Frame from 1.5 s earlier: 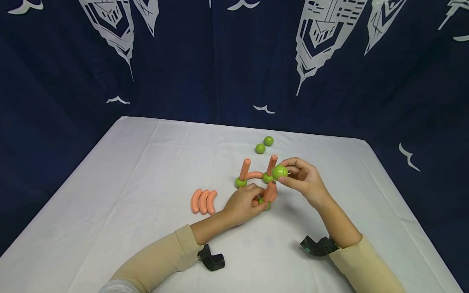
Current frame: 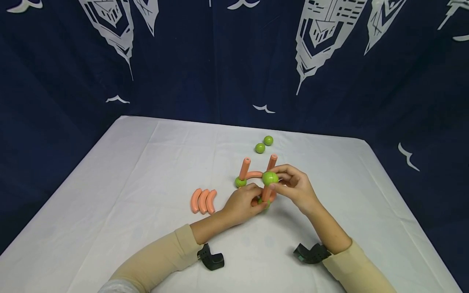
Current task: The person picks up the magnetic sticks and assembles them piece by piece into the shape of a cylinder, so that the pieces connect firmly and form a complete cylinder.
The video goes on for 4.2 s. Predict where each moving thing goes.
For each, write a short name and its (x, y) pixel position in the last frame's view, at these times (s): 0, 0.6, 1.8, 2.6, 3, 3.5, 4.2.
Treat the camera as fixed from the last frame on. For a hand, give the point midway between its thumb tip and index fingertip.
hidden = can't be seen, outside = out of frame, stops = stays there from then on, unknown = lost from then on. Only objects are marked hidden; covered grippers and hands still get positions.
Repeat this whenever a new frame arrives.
green magnetic ball: (270, 178) (271, 179) (271, 179) (263, 170) (251, 161) (247, 153) (242, 150)
left hand: (272, 203) (272, 202) (272, 203) (262, 196) (253, 189) (246, 182) (266, 199)
right hand: (275, 179) (277, 180) (271, 172) (284, 181) (283, 189) (277, 197) (269, 199)

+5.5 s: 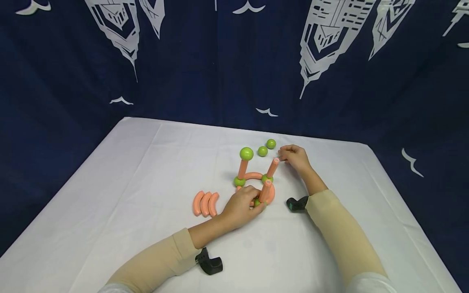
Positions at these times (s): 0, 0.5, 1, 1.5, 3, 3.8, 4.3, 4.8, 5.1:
green magnetic ball: (271, 144) (271, 144) (271, 144) (273, 146) (285, 161) (275, 177) (272, 179) (271, 180) (268, 181)
right hand: (285, 150) (282, 144) (277, 141) (278, 144) (292, 160) (281, 176) (277, 178) (277, 180) (274, 181)

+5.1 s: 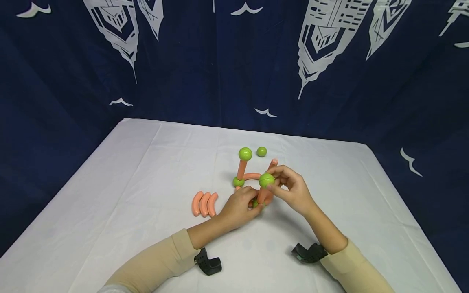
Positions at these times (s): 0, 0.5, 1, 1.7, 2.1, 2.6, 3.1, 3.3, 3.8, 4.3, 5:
pink and green magnetic ring with upright sticks: (254, 186) (254, 185) (254, 185) (255, 186) (257, 183) (258, 179) (257, 177) (258, 177) (258, 176) (255, 177) (253, 178)
green magnetic ball: (245, 154) (245, 154) (245, 154) (245, 154) (249, 149) (254, 142) (259, 138) (260, 139) (266, 139) (269, 140) (269, 143)
green magnetic ball: (267, 181) (266, 181) (266, 181) (266, 181) (263, 176) (258, 169) (250, 161) (250, 160) (246, 154) (243, 151) (240, 149)
left hand: (266, 204) (266, 204) (266, 204) (267, 204) (263, 196) (257, 192) (252, 191) (250, 191) (249, 190) (253, 191) (257, 192)
right hand: (272, 180) (283, 174) (283, 174) (272, 179) (276, 178) (278, 176) (279, 178) (279, 179) (277, 184) (273, 190) (269, 193)

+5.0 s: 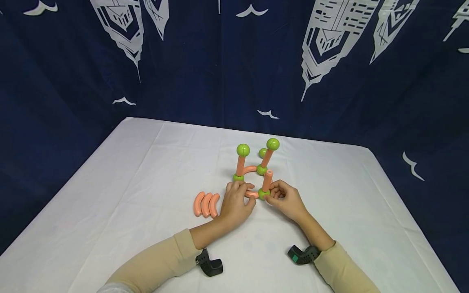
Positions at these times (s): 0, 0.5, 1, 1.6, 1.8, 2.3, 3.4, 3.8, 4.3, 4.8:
green magnetic ball: (243, 150) (243, 151) (245, 154) (251, 160) stops
curved pink magnetic stick: (213, 204) (213, 204) (216, 200) (220, 202) (220, 200) (221, 175) (246, 143) (254, 144) stops
left hand: (259, 193) (255, 195) (221, 202) (224, 204) (225, 202) (229, 174) (255, 143) (262, 144) (262, 143) (250, 147)

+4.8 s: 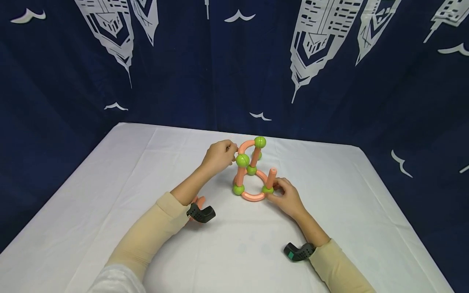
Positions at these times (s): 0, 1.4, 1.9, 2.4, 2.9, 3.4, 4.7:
green magnetic ball: (260, 142) (250, 146) stops
green magnetic ball: (243, 160) (239, 170) stops
curved pink magnetic stick: (245, 146) (237, 152) stops
left hand: (242, 149) (244, 195) stops

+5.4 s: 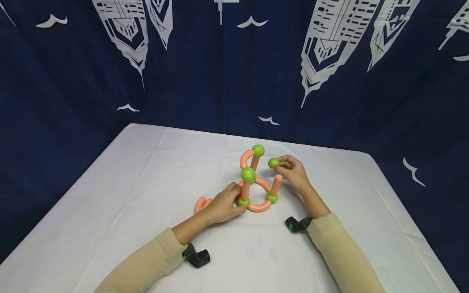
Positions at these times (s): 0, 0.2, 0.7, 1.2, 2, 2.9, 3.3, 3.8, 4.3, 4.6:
green magnetic ball: (258, 151) (258, 151) (258, 151) (258, 151) (258, 151) (258, 151) (259, 150) (267, 151) (271, 154) (273, 157)
green magnetic ball: (248, 174) (248, 174) (248, 174) (248, 174) (248, 174) (248, 174) (247, 173) (244, 165) (242, 162) (240, 160)
green magnetic ball: (273, 164) (276, 166) (282, 167) (283, 169) (282, 172) (282, 172) (282, 173) (278, 177) (271, 180) (265, 183)
curved pink magnetic stick: (245, 156) (245, 156) (245, 156) (245, 156) (245, 156) (245, 156) (245, 156) (251, 152) (254, 151) (255, 151)
left hand: (252, 202) (251, 202) (251, 202) (251, 202) (251, 202) (251, 202) (250, 201) (246, 193) (242, 189) (239, 187)
right hand: (280, 164) (283, 166) (289, 168) (290, 170) (288, 174) (278, 194) (278, 195) (277, 203) (271, 208) (266, 209)

